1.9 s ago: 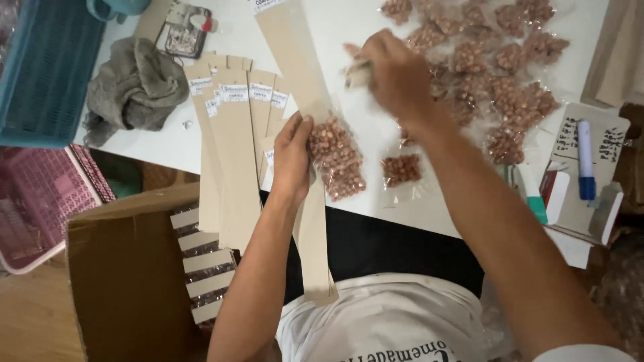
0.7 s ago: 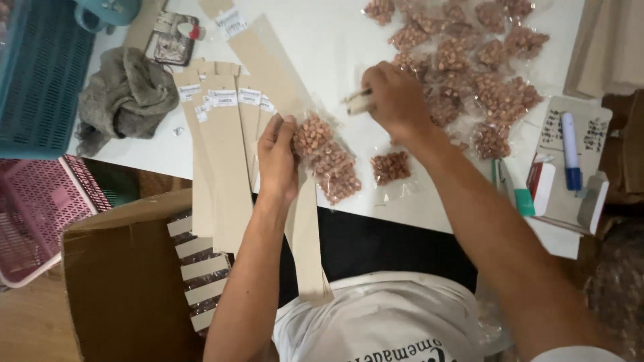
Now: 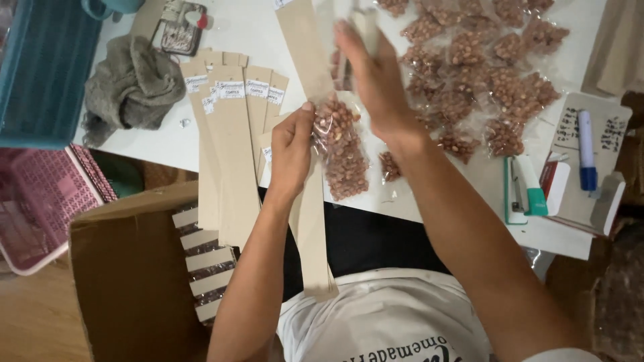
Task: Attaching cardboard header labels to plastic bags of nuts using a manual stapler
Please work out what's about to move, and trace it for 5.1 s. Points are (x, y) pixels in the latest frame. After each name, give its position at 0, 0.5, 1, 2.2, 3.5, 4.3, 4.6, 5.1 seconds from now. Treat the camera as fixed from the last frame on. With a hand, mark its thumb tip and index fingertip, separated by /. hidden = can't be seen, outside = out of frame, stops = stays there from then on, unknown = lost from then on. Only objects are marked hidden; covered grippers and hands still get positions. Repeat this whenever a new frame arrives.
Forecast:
beige stapler: (360, 35) (383, 41) (388, 63) (447, 67) (417, 47) (392, 33) (374, 23) (415, 168)
labelled cardboard strip for nut bags: (322, 96) (348, 95) (349, 93) (335, 99) (343, 90) (353, 94) (368, 106) (323, 127)
left hand: (309, 106)/(302, 141) (333, 114)/(344, 115) (319, 94)/(345, 93) (318, 86)/(323, 103) (331, 75)/(339, 97) (331, 59)/(340, 88) (367, 85)/(371, 72) (266, 60)/(273, 81)
right hand: (338, 36)/(335, 40) (384, 49)/(373, 32) (368, 87)/(378, 76) (436, 70)/(458, 76) (423, 52)/(420, 32) unknown

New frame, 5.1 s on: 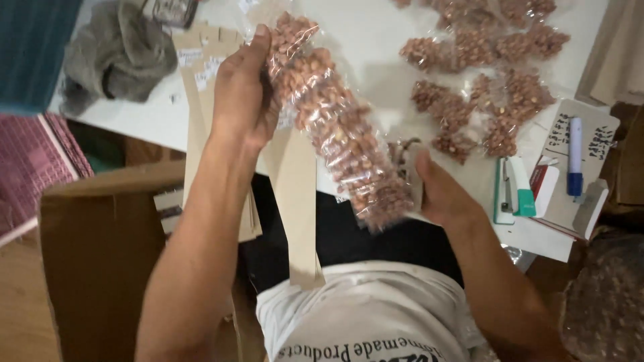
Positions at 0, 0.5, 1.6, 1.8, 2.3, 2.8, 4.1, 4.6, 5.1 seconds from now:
beige stapler: (411, 161) (410, 177) (409, 148) (409, 146) (437, 61) outside (417, 171) (406, 88) (397, 80)
labelled cardboard strip for nut bags: (322, 111) (324, 131) outside (69, 244) hidden hidden hidden hidden hidden
labelled cardboard strip for nut bags: hidden hidden (306, 183) (306, 183) (306, 183) (297, 186) (270, 66) (330, 46) (325, 42)
small bag of nuts: (399, 153) (399, 153) (399, 153) (399, 153) (399, 153) (399, 153) (358, 224) (349, 150) (347, 133)
left hand: (267, 33)/(273, 56) (277, 68)/(285, 90) outside (72, 244)/(78, 237) (220, 209)/(231, 215) (307, 260)/(278, 231) (300, 171)/(303, 166) (341, 118)/(344, 124) (340, 105)/(344, 99)
right hand: (413, 152)/(383, 161) (390, 197)/(385, 179) (391, 140)/(401, 134) (392, 138)/(400, 134) (434, 45)/(428, 54) outside (374, 188)/(372, 178) (364, 103)/(381, 88) (364, 87)/(376, 71)

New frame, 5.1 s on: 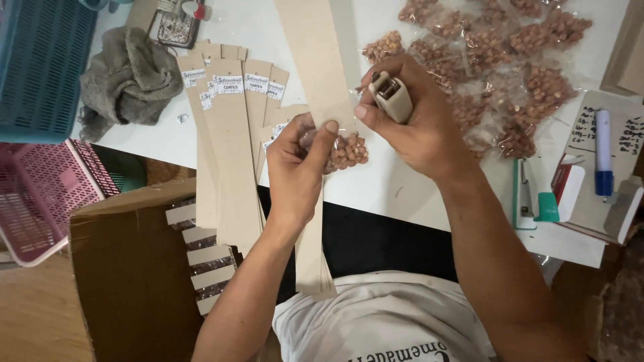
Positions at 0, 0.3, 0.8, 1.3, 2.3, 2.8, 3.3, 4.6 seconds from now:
beige stapler: (390, 98) (392, 48) (383, 80) (368, 85) (341, 145) (386, 30) (443, 23) (392, 85)
labelled cardboard strip for nut bags: (317, 60) (318, 51) (289, 52) (311, 56) (300, 58) (336, 50) (330, 52) (336, 60)
small bag of nuts: (345, 151) (346, 138) (335, 142) (338, 146) hidden hidden hidden hidden
small bag of nuts: (373, 100) (373, 100) (373, 100) (330, 126) hidden hidden hidden hidden
small bag of nuts: (383, 47) (383, 47) (383, 47) (362, 76) (322, 130) (350, 126) (358, 119) hidden
left hand: (333, 126)/(338, 119) (331, 117)/(331, 112) (321, 124)/(306, 138) (294, 94)/(335, 108) (292, 99)/(307, 104) (337, 108)/(337, 133) (339, 106)/(329, 99) (336, 88)/(337, 90)
right hand: (357, 107)/(368, 90) (365, 44)/(361, 70) (389, 73)/(386, 60) (349, 98)/(358, 99) (339, 116)/(344, 119) (371, 19)/(356, 57) (447, 46)/(451, 22) (387, 74)/(397, 74)

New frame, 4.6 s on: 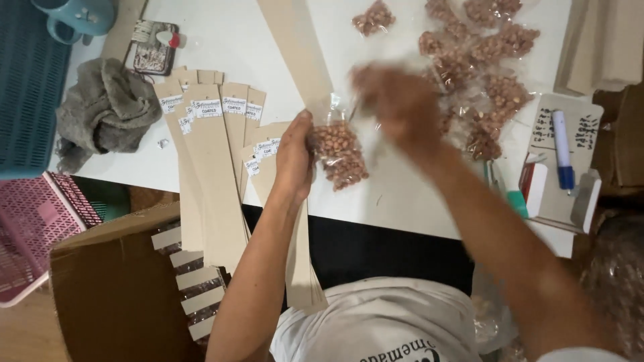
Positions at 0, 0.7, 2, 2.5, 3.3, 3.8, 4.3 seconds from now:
beige stapler: (364, 101) (371, 43) (399, 47) (368, 167) (481, 106) (421, 70) (433, 59)
labelled cardboard strip for nut bags: (310, 80) (344, 81) (377, 94) (351, 93) (370, 101) (382, 100) (409, 117)
left hand: (311, 108)/(314, 108) (343, 134)/(356, 139) (363, 123)/(373, 122) (334, 100)/(359, 111) (367, 114)/(372, 113) (363, 100)/(379, 117) (394, 124)/(397, 111)
right hand: (359, 91)/(368, 90) (363, 36)/(362, 90) (389, 45)/(382, 75) (350, 144)/(361, 136) (478, 120)/(493, 90) (396, 81)/(408, 85) (454, 28)/(420, 72)

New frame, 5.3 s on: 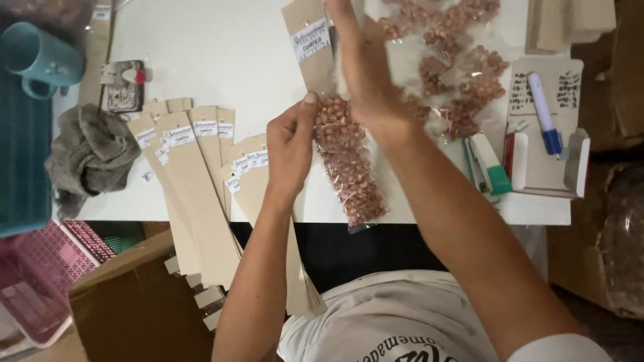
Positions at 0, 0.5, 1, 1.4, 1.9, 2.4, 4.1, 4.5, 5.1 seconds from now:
beige stapler: (352, 20) (416, 23) (322, 29) (353, 67) (363, 161) (368, 135) stops
labelled cardboard strip for nut bags: (334, 116) (321, 124) (320, 120) (332, 141) outside hidden hidden hidden hidden
purple plastic basket: hidden hidden hidden hidden hidden hidden hidden outside (93, 74)
left hand: (313, 100)/(312, 135) (289, 89)/(286, 96) (287, 85)/(298, 112) (296, 140)/(315, 130) outside (83, 316)/(124, 283) unknown
right hand: outside/(321, 46) (408, 20)/(412, 12) (297, 44)/(312, 47) (368, 38)/(358, 22) (346, 136)/(354, 150) (347, 139)/(358, 147) (368, 147)/(362, 112) (370, 145)/(366, 115) (365, 148)/(366, 119)

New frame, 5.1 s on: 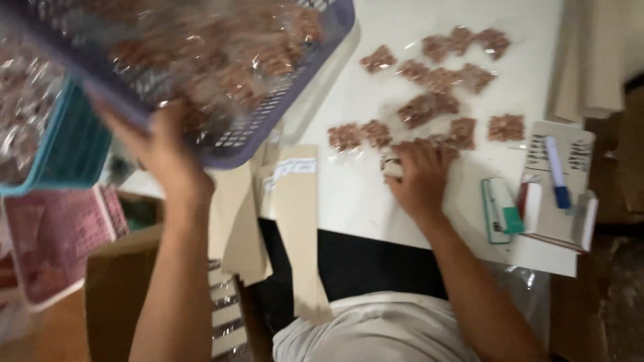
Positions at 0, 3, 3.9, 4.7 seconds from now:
beige stapler: (392, 166) (484, 7) (408, 22) (353, 137)
left hand: (174, 116)/(91, 89) (251, 250)/(240, 228) (395, 50)/(373, 30) (309, 280)/(285, 258)
right hand: (389, 176)/(395, 149) (464, 11)/outside (399, 31)/(395, 12) (370, 141)/(366, 123)

